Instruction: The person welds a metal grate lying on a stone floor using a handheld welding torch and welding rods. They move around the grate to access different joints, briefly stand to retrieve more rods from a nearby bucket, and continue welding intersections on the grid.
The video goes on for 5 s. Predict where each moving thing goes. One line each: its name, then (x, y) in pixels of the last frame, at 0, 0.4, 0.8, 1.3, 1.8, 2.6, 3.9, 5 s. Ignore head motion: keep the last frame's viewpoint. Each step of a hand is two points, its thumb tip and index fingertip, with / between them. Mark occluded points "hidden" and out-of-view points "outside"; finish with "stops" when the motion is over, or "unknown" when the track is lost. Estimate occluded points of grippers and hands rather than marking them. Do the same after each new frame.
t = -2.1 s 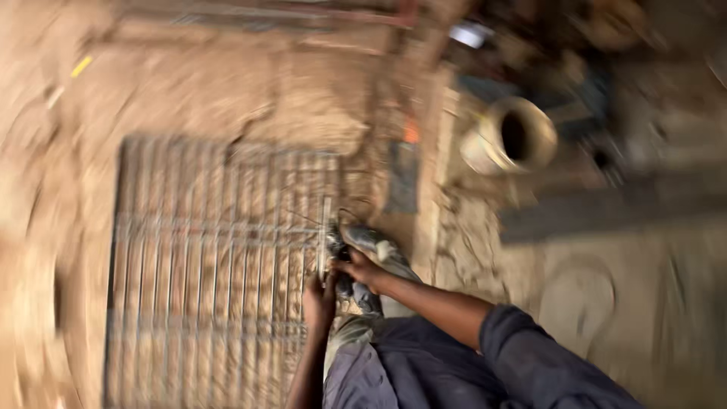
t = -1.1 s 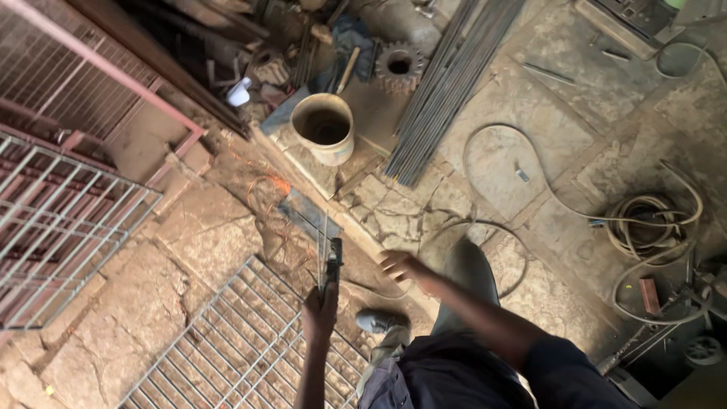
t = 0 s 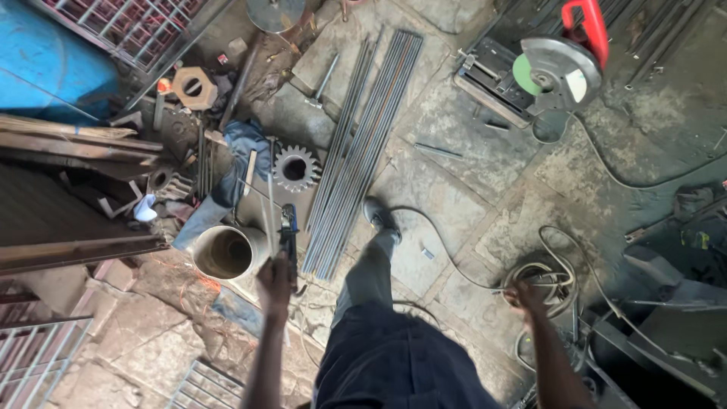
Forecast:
black and blue welding electrode holder with cable: (289, 236) (304, 136) (325, 112) (378, 101) (380, 168) (384, 327) outside outside
bunch of thin welding rods: (270, 222) (286, 123) (311, 107) (369, 106) hidden hidden outside outside
small round rusty metal stool: hidden outside outside outside outside (373, 74) (92, 360) outside
left hand: (281, 265)/(289, 273) (296, 152)/(304, 168) (326, 118)/(335, 131) (372, 100)/(380, 108) unknown
right hand: (511, 281)/(508, 283) (491, 155)/(490, 159) (431, 37)/(436, 45) outside/(371, 5) outside (367, 87)/(360, 84) (82, 372)/(81, 365) outside

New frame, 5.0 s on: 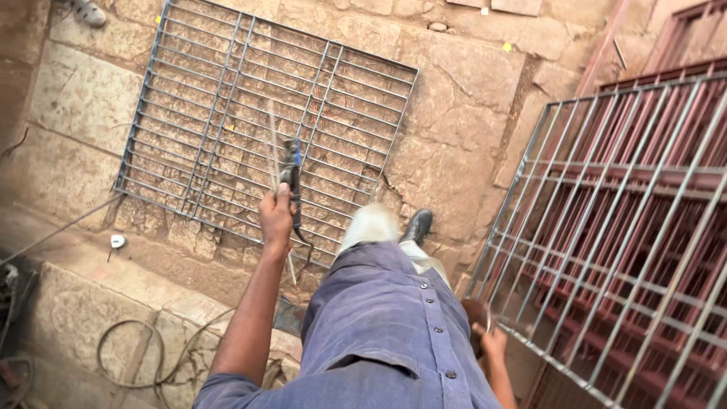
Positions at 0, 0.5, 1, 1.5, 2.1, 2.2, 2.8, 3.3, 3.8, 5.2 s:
black and blue welding electrode holder with cable: (291, 170) (334, 64) outside outside outside outside outside outside outside (149, 13)
bunch of thin welding rods: (274, 153) (319, 55) outside outside outside outside (213, 2) outside outside (181, 32)
small round rusty metal stool: (476, 320) (567, 104) outside outside outside outside outside hidden hidden hidden
left hand: (282, 184)/(290, 197) (330, 79)/(333, 97) (330, 5)/(345, 12) outside outside outside outside outside outside (202, 26)/(201, 35)
right hand: (470, 317)/(479, 318) (567, 108)/(572, 104) outside outside outside outside outside outside outside (153, 7)/(140, 13)

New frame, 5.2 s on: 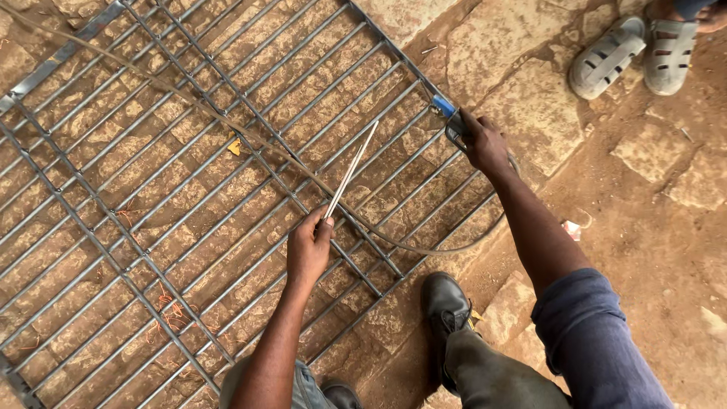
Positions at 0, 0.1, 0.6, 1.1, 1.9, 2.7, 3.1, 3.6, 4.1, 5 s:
black and blue welding electrode holder with cable: (457, 125) (453, 121) (446, 116) (445, 114) (446, 114) (446, 117) (444, 116) (445, 137) (463, 135) (462, 134)
right hand: (464, 138)/(461, 110) (461, 136)/(459, 108) (454, 131)/(450, 104) (452, 130)/(450, 100) (456, 131)/(448, 103) (454, 132)/(449, 106) (456, 132)/(447, 106) (458, 152)/(446, 126) (479, 153)/(466, 126) (479, 154)/(466, 123)

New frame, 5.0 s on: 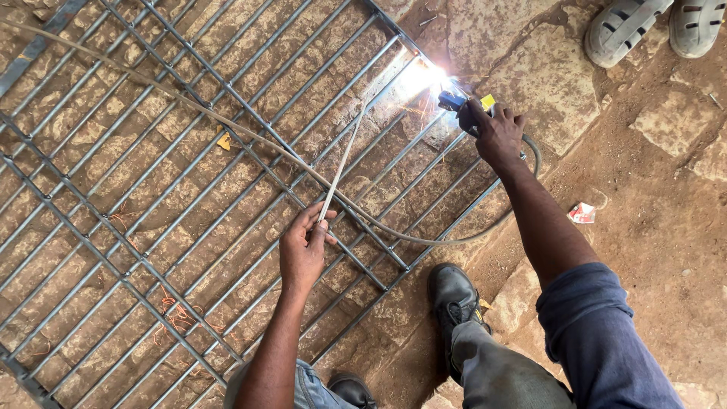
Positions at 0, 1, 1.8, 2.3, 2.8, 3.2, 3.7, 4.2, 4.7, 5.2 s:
black and blue welding electrode holder with cable: (466, 112) (467, 113) (460, 126) (483, 138) (485, 133) stops
bunch of thin welding rods: (342, 162) (345, 163) (352, 164) (358, 178) (365, 176) (362, 178) (362, 175) (364, 174) (364, 175) (356, 184)
left hand: (324, 223)/(325, 203) (326, 223)/(326, 204) (328, 224)/(329, 205) (328, 235)/(329, 217) (335, 234)/(336, 216) stops
right hand: (485, 134)/(470, 100) (478, 131)/(469, 102) (478, 139)/(460, 114) (499, 154)/(486, 128) (500, 151)/(488, 123) stops

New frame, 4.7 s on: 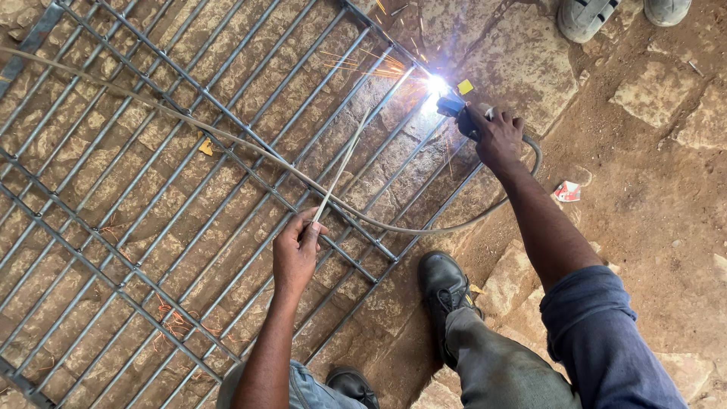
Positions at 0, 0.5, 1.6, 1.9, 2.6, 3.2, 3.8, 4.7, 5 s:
black and blue welding electrode holder with cable: (466, 116) (467, 117) (486, 137) (484, 135) (485, 134) (486, 134) (487, 135) (484, 137) (483, 155)
bunch of thin welding rods: (340, 169) (332, 179) (349, 173) (350, 173) (352, 173) (352, 173) (353, 173) (354, 176) (355, 181)
left hand: (318, 225)/(319, 210) (317, 227)/(319, 211) (323, 230)/(324, 215) (324, 230)/(324, 215) (325, 229)/(327, 215) (327, 228)/(329, 214) (326, 228)/(330, 214) (327, 231)/(328, 217) (328, 239)/(327, 229)
right hand: (480, 134)/(466, 108) (480, 131)/(465, 107) (503, 155)/(488, 129) (503, 153)/(486, 124) (501, 150)/(486, 123) (501, 151)/(489, 121) (505, 152)/(489, 125) (497, 152)/(485, 128) (510, 170)/(486, 146)

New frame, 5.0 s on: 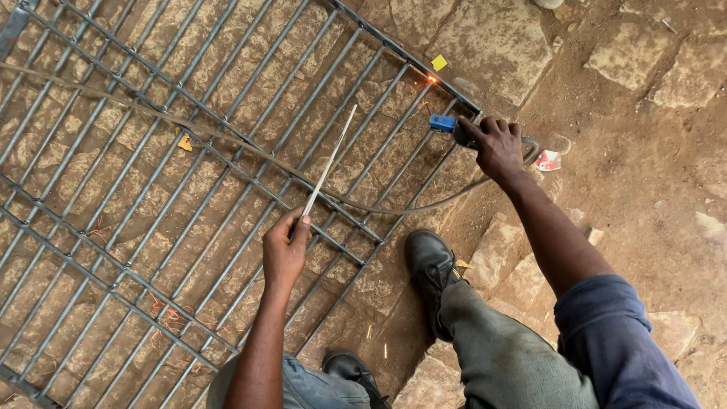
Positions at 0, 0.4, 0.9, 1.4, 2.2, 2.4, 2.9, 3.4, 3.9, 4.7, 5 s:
black and blue welding electrode holder with cable: (460, 130) (486, 135) (483, 130) stops
bunch of thin welding rods: (329, 162) (332, 175) (335, 174) (334, 175) (335, 175) (335, 175) (337, 174) (334, 175) (334, 175) (332, 180) (314, 199)
left hand: (307, 222)/(306, 213) (310, 233)/(309, 225) (312, 230)/(312, 224) (312, 231)/(312, 224) (312, 228)/(313, 220) (313, 229)/(314, 221) (313, 229)/(315, 222) (311, 230)/(313, 225) (311, 230)/(315, 223) (309, 232)/(310, 224) (292, 256)/(293, 251)
right hand: (488, 143)/(462, 120) (505, 153)/(488, 127) (504, 146)/(487, 121) (499, 141)/(483, 116) (497, 141)/(484, 115) (498, 140)/(483, 115) (504, 138)/(483, 112) (502, 140)/(484, 115) stops

